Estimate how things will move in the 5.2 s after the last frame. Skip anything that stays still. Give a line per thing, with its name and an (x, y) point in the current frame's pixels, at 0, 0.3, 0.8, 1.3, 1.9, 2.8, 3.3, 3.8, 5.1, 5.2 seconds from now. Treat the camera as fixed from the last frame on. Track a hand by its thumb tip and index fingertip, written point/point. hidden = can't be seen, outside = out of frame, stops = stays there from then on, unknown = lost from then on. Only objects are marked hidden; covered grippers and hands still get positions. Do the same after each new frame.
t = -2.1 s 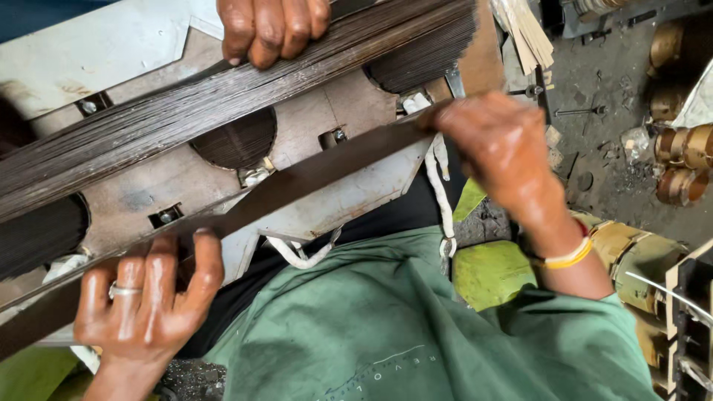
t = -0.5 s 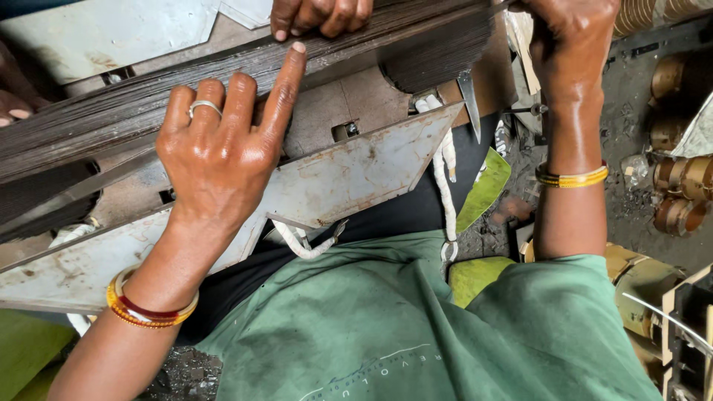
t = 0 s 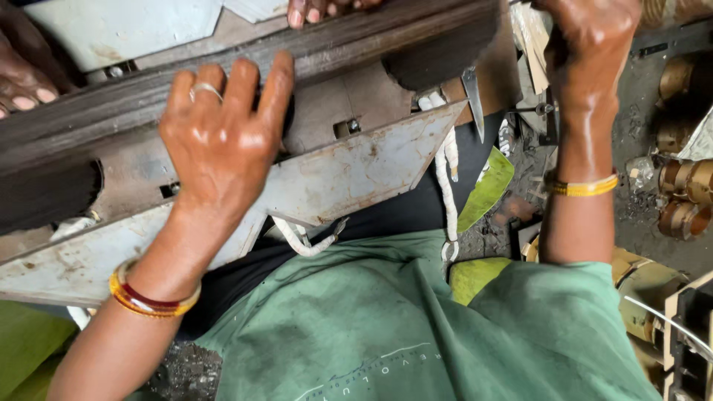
notched steel lamination sheet: (267, 95) (264, 89) (271, 91) (223, 93) (220, 98) hidden hidden hidden hidden hidden
notched steel lamination sheet: (281, 187) (281, 187) (281, 187) (281, 187) (281, 187) (281, 187) (267, 177) stops
left hand: (264, 85)/(280, 52) (250, 77)/(269, 36) (266, 80)/(276, 65) (186, 97)/(182, 104) (198, 104)/(182, 79) (196, 120)/(193, 49) (263, 233)/(209, 166) (265, 231)/(211, 166) (263, 237)/(214, 167) (263, 237)/(213, 167)

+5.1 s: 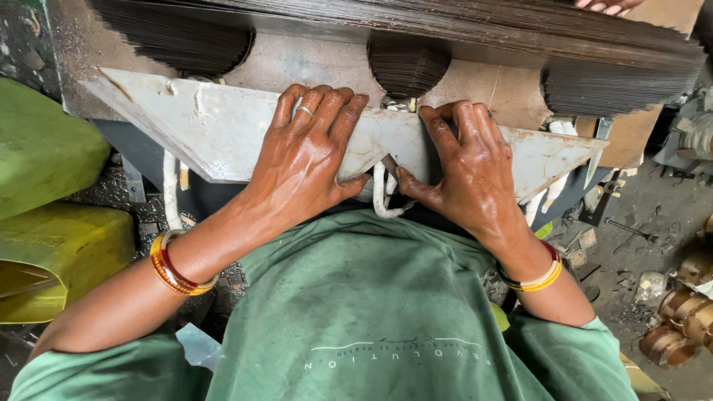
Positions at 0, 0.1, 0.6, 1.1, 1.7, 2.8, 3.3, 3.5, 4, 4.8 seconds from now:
notched steel lamination sheet: (388, 131) (389, 130) (395, 131) (341, 146) (375, 57) (411, 28) (433, 30) (432, 32) (429, 36) hidden
left hand: (360, 183)/(362, 97) (360, 183)/(361, 96) (366, 182)/(362, 101) (308, 157)/(316, 145) outside (153, 32)/outside (380, 29)/(372, 30) (386, 26)/(379, 22) (387, 27)/(388, 16) (352, 59)/outside
right hand: (404, 178)/(423, 109) (405, 178)/(423, 108) (410, 171)/(438, 112) (470, 160)/(480, 170) (451, 90)/(454, 90) (494, 64)/(516, 56) (483, 52)/(510, 51) (483, 51)/(513, 48) (478, 52)/(507, 41) (482, 98)/(529, 9)

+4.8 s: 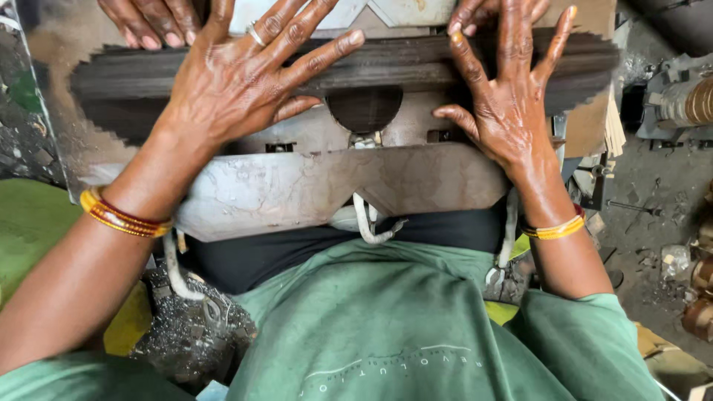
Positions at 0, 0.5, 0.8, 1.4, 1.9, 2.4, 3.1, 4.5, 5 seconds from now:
notched steel lamination sheet: (356, 170) (358, 168) (364, 167) (354, 160) (397, 106) (413, 114) (418, 105) (387, 131) (390, 131)
knife with dark handle: (558, 131) (558, 131) (558, 131) (558, 131) (558, 131) (558, 131) (558, 131) (572, 123) outside
left hand: (314, 110)/(348, 51) (340, 214)/(328, 142) (341, 211)/(327, 150) (321, 167)/(333, 151) (402, 85)/(417, 68) (402, 104)/(421, 89) (405, 105)/(430, 78) (344, 159)/(382, 110) (351, 158)/(380, 114)
right hand: (437, 118)/(453, 41) (379, 208)/(390, 145) (383, 206)/(396, 147) (587, 160)/(567, 139) (666, 91)/(653, 71) (663, 85)/(665, 66) (662, 76)/(663, 67) (566, 141)/(579, 131) (691, 89)/outside

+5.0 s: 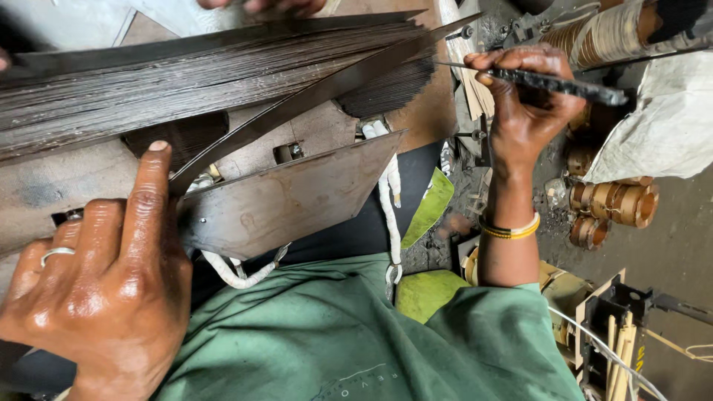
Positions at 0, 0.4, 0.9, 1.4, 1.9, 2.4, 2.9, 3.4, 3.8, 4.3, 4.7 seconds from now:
notched steel lamination sheet: (195, 169) (192, 171) (225, 135) (228, 110) (238, 106) (154, 116) (147, 115) (152, 130) (140, 112) (125, 122) (124, 114)
knife with dark handle: (533, 80) (501, 26) (492, 107) (526, 52) (455, 92) (413, 116) stops
left hand: (133, 224)/(150, 163) (134, 220)/(157, 154) (182, 169)/(207, 97) (197, 126)/(229, 69) (183, 121)/(228, 66) (145, 118)/(112, 113) (96, 125)/(73, 132) (95, 138)/(88, 143) (99, 132)/(78, 129) (81, 141)/(29, 103) (89, 138)/(52, 66)
right hand: (491, 67)/(512, 66) (475, 36)/(474, 33) (472, 83)/(478, 88) (496, 42)/(504, 42) (442, 90)/(451, 68) (424, 71)/outside (397, 74)/(390, 11) (381, 69)/(374, 5) (387, 67)/(374, 10) (353, 91)/(344, 4) (314, 90)/(253, 65)

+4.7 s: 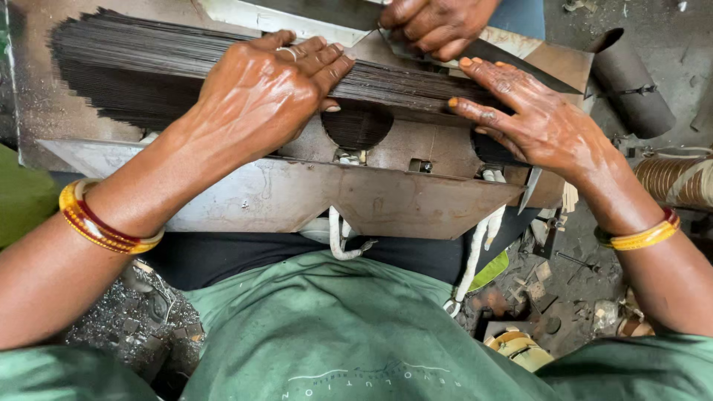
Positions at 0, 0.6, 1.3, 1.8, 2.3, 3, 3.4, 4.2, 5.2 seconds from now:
notched steel lamination sheet: (333, 185) (333, 185) (333, 185) (333, 185) (333, 185) (333, 185) (333, 185) (337, 206) (328, 113)
left hand: (329, 108)/(341, 57) (329, 96)/(325, 101) (321, 95)/(323, 100) (324, 108)/(327, 110) (326, 102)/(327, 93) (285, 106)/(317, 19) (295, 156)/(309, 94) (308, 209)/(325, 200) outside
right hand: (479, 132)/(450, 100) (464, 125)/(474, 118) (468, 123)/(478, 118) (472, 123)/(482, 119) (464, 124)/(471, 116) (450, 116)/(405, 103) (401, 152)/(394, 116) (381, 219)/(412, 203) (397, 138)/(410, 140)

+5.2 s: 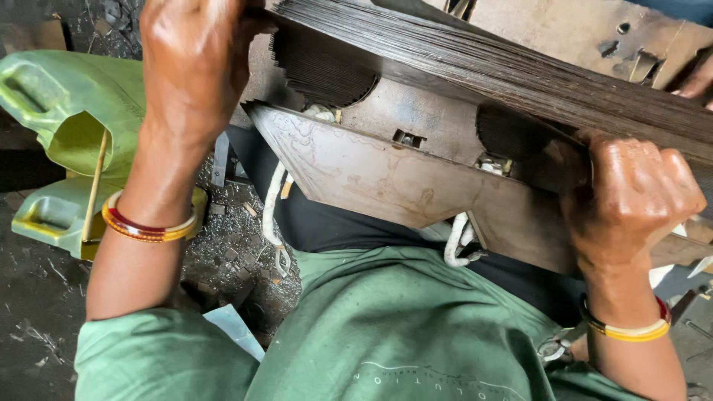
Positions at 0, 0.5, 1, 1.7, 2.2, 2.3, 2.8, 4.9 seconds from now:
notched steel lamination sheet: (496, 115) (495, 104) (526, 116) (544, 119) (535, 111) hidden hidden hidden
notched steel lamination sheet: (471, 189) (471, 189) (471, 189) (471, 189) (471, 189) (471, 189) (471, 189) (548, 133)
left hand: (241, 29)/(245, 18) (232, 40)/(234, 21) (281, 98)/(280, 50) (517, 108)/(515, 113) (487, 93)/(519, 65) (456, 101)/(521, 35) (468, 117)/(563, 52) (560, 132)/(593, 127)
right hand: (575, 159)/(591, 164) (564, 147)/(591, 148) (632, 161)/(670, 160) (615, 151)/(644, 162) (618, 156)/(686, 124) (624, 161)/(686, 105) (628, 158)/(661, 110) outside

